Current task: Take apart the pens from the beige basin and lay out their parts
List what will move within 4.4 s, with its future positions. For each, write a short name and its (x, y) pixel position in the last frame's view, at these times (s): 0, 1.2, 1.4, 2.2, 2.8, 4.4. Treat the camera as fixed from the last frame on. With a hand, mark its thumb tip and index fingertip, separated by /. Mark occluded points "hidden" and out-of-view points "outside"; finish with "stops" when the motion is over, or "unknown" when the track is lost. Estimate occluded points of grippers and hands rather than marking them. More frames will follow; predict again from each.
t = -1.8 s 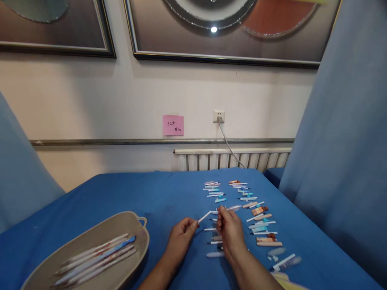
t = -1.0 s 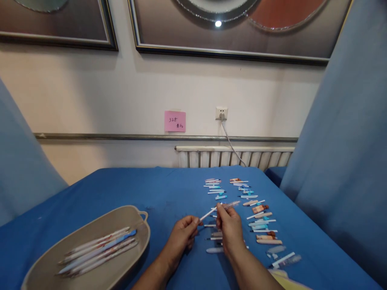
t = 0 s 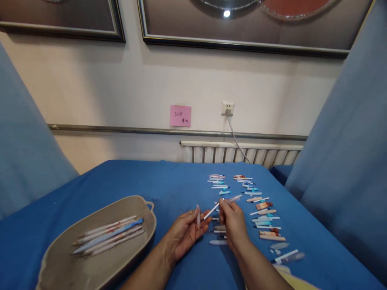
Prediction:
white pen refill: (211, 212) (211, 211) (212, 211) (193, 204) (202, 208) hidden
translucent pen barrel: (235, 198) (236, 198) (236, 197) (203, 226) (225, 203) (347, 233)
translucent pen grip section: (198, 216) hidden hidden (187, 208) (193, 212) hidden
left hand: (201, 211)/(201, 210) (195, 226)/(202, 230) (197, 220)/(201, 220) (196, 206)/(194, 215) (201, 213)/(199, 223) unknown
right hand: (221, 199)/(221, 210) (222, 198)/(222, 207) (221, 198)/(222, 208) (197, 238)/(200, 238) (215, 204)/(216, 212) (334, 227)/(333, 233)

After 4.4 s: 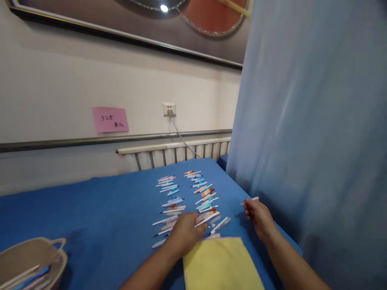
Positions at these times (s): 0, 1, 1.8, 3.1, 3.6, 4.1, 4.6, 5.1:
white pen refill: hidden (233, 196) (237, 200) (238, 212) stops
translucent pen barrel: (251, 201) (245, 200) (242, 204) (244, 215) stops
translucent pen grip section: hidden (231, 193) hidden (235, 215) stops
white pen with pink print: outside outside outside outside outside outside (128, 228) (150, 225)
right hand: (244, 199)/(245, 204) (243, 195)/(245, 196) (246, 197)/(244, 197) (251, 195)/(248, 191) outside outside (129, 240)/(130, 239) (153, 216)/(155, 222)

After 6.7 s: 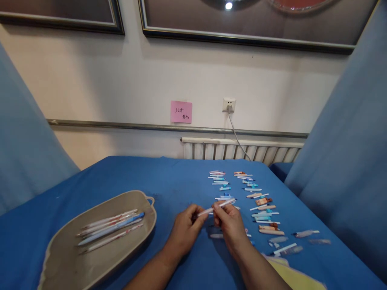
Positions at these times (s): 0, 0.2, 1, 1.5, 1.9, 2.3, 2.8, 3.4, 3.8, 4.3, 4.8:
white pen with pink print: (217, 208) (222, 206) (216, 208) (221, 205) (223, 202) (230, 201) (248, 198) (239, 201) (227, 200) (215, 213) (220, 206)
white pen refill: hidden hidden hidden (209, 213) (208, 207) (210, 212) (222, 201) (214, 207) (210, 212) (202, 210) (209, 208)
left hand: (207, 214)/(205, 219) (207, 213)/(207, 217) (210, 215)/(207, 216) (210, 210)/(206, 222) (205, 205)/(204, 215) (205, 207)/(208, 220) (200, 204)/(206, 214) (200, 206)/(200, 207) (208, 213)/(207, 217) (204, 213)/(207, 214) (212, 217)/(209, 220)
right hand: (215, 204)/(215, 209) (214, 204)/(214, 209) (212, 204)/(213, 210) (213, 203)/(214, 210) (219, 201)/(214, 203) (217, 201)/(218, 210) (235, 194)/(236, 204) (226, 199)/(226, 207) (215, 201)/(217, 211) (204, 222)/(203, 224) (209, 211)/(210, 210)

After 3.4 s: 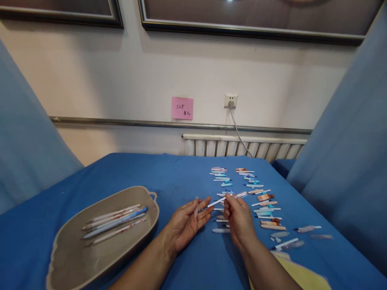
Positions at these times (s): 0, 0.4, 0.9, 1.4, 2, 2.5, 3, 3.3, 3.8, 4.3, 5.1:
white pen with pink print: (240, 196) (228, 196) (217, 208) (221, 201) (231, 196) (226, 197) (220, 192) (256, 194) (300, 198) (300, 199) (302, 201)
white pen refill: (216, 202) (212, 207) (204, 205) (211, 202) (213, 207) (212, 208) (211, 192) (262, 188) (291, 198) (291, 194) (296, 196)
translucent pen grip section: (196, 209) hidden hidden hidden hidden hidden (208, 200) (259, 189) hidden hidden hidden
left hand: (201, 201)/(202, 202) (209, 208)/(208, 212) (206, 208)/(208, 209) (213, 211)/(211, 215) (200, 220)/(202, 229) (203, 209)/(205, 203) (221, 203)/(216, 207) (273, 194)/(267, 200) (298, 199)/(292, 194) (298, 202)/(291, 199) (306, 203)/(302, 194)
right hand: (227, 194)/(228, 202) (217, 196)/(218, 206) (205, 216)/(204, 218) (210, 206)/(211, 205) (220, 197)/(220, 203) (217, 199)/(218, 205) (213, 194)/(213, 199) (301, 180)/(292, 180) (310, 196)/(304, 193) (315, 194)/(307, 194) (323, 192)/(315, 189)

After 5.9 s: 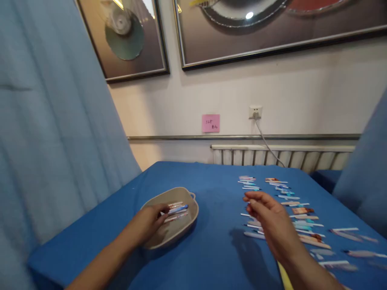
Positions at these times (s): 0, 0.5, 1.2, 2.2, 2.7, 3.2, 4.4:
white pen with pink print: (176, 215) (179, 210) (240, 202) (240, 205) (242, 206) (239, 207) (251, 200)
left hand: (169, 216)/(172, 216) (174, 214)/(171, 215) (230, 207)/(231, 206) (233, 210)/(232, 216) (231, 206)/(232, 221) (235, 212)/(233, 213) (232, 207)/(228, 211)
right hand: (248, 200)/(246, 195) (227, 218)/(226, 216) (243, 195)/(241, 201) (238, 200)/(239, 206) (236, 201)/(238, 207) (235, 200)/(237, 207) (241, 197)/(238, 199)

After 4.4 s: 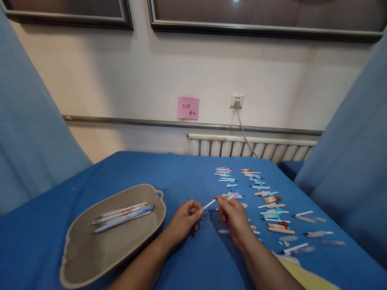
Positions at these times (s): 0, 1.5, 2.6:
white pen with pink print: (229, 198) (235, 194) (246, 189)
white pen refill: (209, 205) (205, 206) (221, 188)
left hand: (207, 209)/(202, 214) (207, 212)/(205, 217) (228, 193)/(220, 200)
right hand: (218, 197)/(214, 199) (225, 192)/(225, 197) (241, 185)/(243, 192)

